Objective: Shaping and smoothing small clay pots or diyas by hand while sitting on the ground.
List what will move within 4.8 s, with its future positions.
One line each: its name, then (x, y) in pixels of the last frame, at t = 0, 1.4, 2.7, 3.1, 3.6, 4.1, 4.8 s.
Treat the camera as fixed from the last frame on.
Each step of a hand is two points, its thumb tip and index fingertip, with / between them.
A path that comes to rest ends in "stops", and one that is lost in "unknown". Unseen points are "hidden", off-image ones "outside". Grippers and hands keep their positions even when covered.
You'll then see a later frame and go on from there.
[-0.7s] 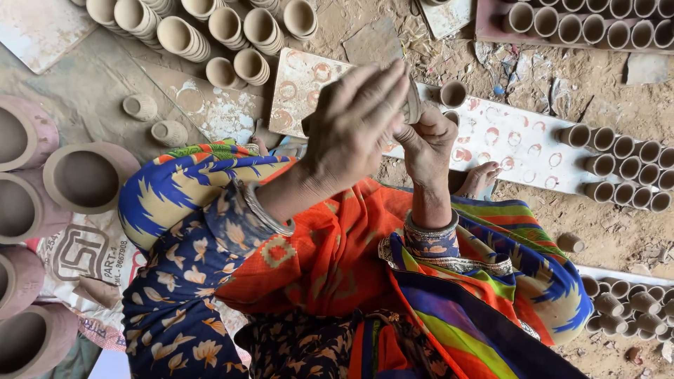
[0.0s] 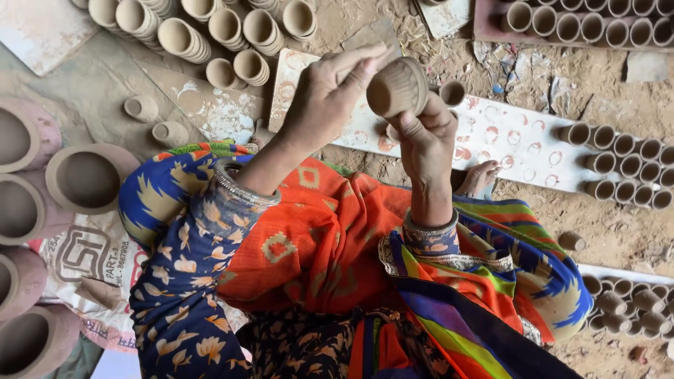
small ribbed clay cup: (397, 88) (408, 85) (404, 91) (402, 103) (402, 91) (404, 102) (401, 101)
dark-handled scraping tool: (353, 74) (318, 104) (314, 124) (316, 112) (318, 123) (318, 110) (313, 96)
left hand: (374, 63)/(384, 50) (392, 117)/(412, 84) (391, 130)/(407, 99) (394, 114)/(408, 89) (395, 126)/(406, 101) (395, 112)/(408, 86) (396, 107)/(407, 87)
right hand: (404, 115)/(401, 99) (425, 96)/(413, 78) (434, 102)/(422, 89) (425, 104)/(414, 91) (430, 99)/(417, 87) (427, 100)/(414, 90) (425, 96)/(409, 93)

